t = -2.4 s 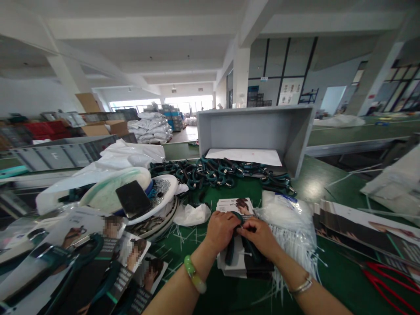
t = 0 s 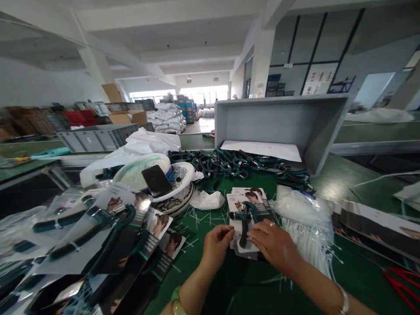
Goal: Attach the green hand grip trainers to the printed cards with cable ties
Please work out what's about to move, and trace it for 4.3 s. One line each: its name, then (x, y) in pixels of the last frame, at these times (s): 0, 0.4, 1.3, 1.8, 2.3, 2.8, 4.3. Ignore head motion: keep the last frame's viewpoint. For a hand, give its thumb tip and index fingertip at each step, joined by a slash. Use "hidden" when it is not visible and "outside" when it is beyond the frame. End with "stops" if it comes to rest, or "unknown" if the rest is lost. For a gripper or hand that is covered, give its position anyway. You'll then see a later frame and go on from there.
printed card: (250, 229) (251, 225) (251, 225) (250, 222) (252, 226) (253, 222) (260, 228)
white cable tie: (238, 233) (243, 226) (244, 227) (246, 229) (251, 221) (243, 229) hidden
left hand: (234, 231)/(233, 231) (236, 229)/(242, 227) (238, 230)/(244, 228) (243, 231)/(247, 230) (243, 234)/(247, 227) (237, 231)/(237, 225) (252, 220)/(253, 225)
right hand: (250, 236)/(248, 236) (247, 228)/(246, 226) (246, 231)/(245, 229) (246, 231)/(244, 226) (260, 218)/(258, 219) (255, 243)/(252, 250) unknown

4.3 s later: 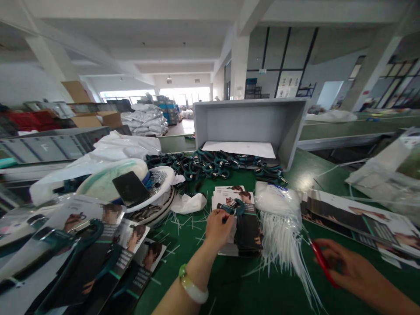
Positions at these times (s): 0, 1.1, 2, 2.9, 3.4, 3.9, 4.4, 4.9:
green hand grip trainer: (235, 213) (236, 213) (233, 215) (151, 240) stops
printed card: (239, 224) (238, 227) (233, 225) (155, 244) stops
red scissors: hidden (255, 227) (245, 229) (331, 236) (341, 248) stops
white cable tie: hidden hidden hidden hidden hidden (279, 230) (250, 229) (242, 218)
left hand: (231, 218)/(232, 222) (229, 215)/(229, 218) (224, 225)/(219, 227) (126, 266)/(121, 263) (216, 225)/(209, 221) unknown

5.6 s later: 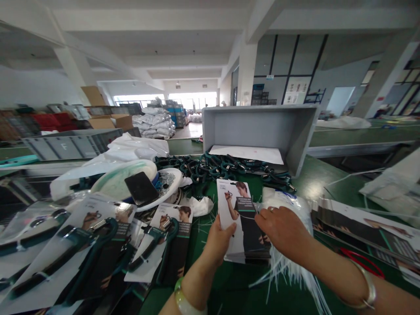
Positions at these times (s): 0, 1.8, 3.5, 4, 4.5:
printed card: (240, 217) (242, 237) (233, 234) (244, 231) (246, 229)
white cable tie: (247, 216) (238, 214) hidden hidden (241, 203)
left hand: (238, 224)/(232, 210) (231, 239)/(232, 221) (225, 241)/(227, 230) (230, 239)/(229, 223) (235, 234)/(230, 218)
right hand: (266, 223)/(262, 226) (244, 218)/(238, 224) (234, 222)/(228, 225) (264, 214)/(258, 202) (246, 202)/(244, 199)

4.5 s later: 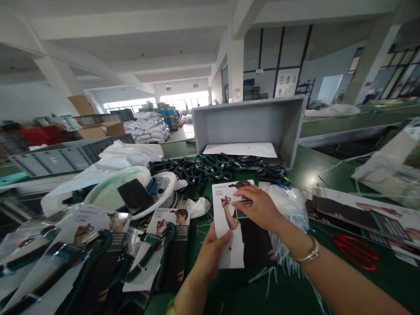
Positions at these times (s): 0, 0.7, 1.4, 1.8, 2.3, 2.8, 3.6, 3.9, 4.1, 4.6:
printed card: (241, 226) (238, 218) (236, 219) (237, 218) (234, 217) (232, 217) (241, 222) (242, 224) stops
white cable tie: hidden hidden hidden (280, 217) (243, 218) (246, 218) (253, 227) (256, 232) (257, 231) (255, 235)
left hand: (230, 232)/(225, 217) (225, 229)/(219, 215) (227, 234)/(220, 220) (224, 231)/(219, 219) (219, 237)/(218, 221) (223, 241)/(217, 231) (236, 239)/(240, 243) (240, 248)/(243, 247) (240, 249)/(244, 249) (236, 252)/(243, 245)
right hand: (238, 200)/(236, 196) (277, 239)/(276, 245) (277, 230)/(278, 236) (281, 213)/(283, 214) (247, 208)/(250, 211) (242, 218)/(247, 218) (245, 227)/(252, 230) (255, 219)/(259, 219) (260, 215)/(259, 214) (259, 219)/(259, 216)

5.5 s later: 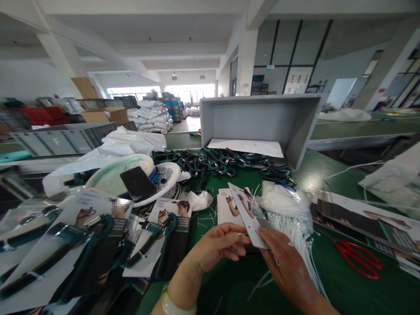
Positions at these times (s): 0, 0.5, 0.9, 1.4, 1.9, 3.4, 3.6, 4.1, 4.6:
printed card: (249, 216) (271, 208) (264, 207) (260, 214) (247, 215) (242, 218) stops
green hand grip trainer: hidden hidden hidden hidden hidden (275, 169) (272, 168) (280, 149) (253, 178)
white cable tie: (248, 234) (270, 221) (264, 225) (257, 225) (244, 229) (220, 224) stops
left hand: (240, 239)/(244, 231) (264, 209)/(263, 215) (268, 209)/(264, 216) (257, 209)/(251, 212) (241, 226)/(239, 232) (232, 236)/(230, 216) stops
right hand: (265, 249)/(257, 233) (285, 224)/(280, 216) (276, 233)/(270, 220) (264, 243)/(262, 226) (255, 245)/(252, 230) (280, 174)/(281, 173) (273, 174)/(274, 172) (295, 151)/(291, 152) (268, 180)/(273, 183)

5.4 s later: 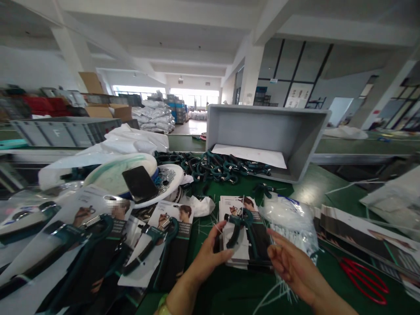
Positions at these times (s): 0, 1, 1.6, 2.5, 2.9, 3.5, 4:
printed card: (243, 229) (244, 239) stops
white cable tie: hidden (242, 220) (242, 222) (245, 220) (245, 212) (239, 212) (243, 218)
left hand: (232, 252)/(227, 223) (240, 217)/(242, 219) (241, 219)/(243, 220) (243, 223)/(247, 220) (244, 215)/(246, 218) (239, 218)/(241, 214) (238, 220)/(239, 214)
right hand: (271, 235)/(266, 230) (244, 223)/(245, 226) (242, 226)/(245, 230) (243, 222)/(246, 227) (246, 219)/(243, 220) (244, 212)/(241, 215) (251, 218)/(249, 221)

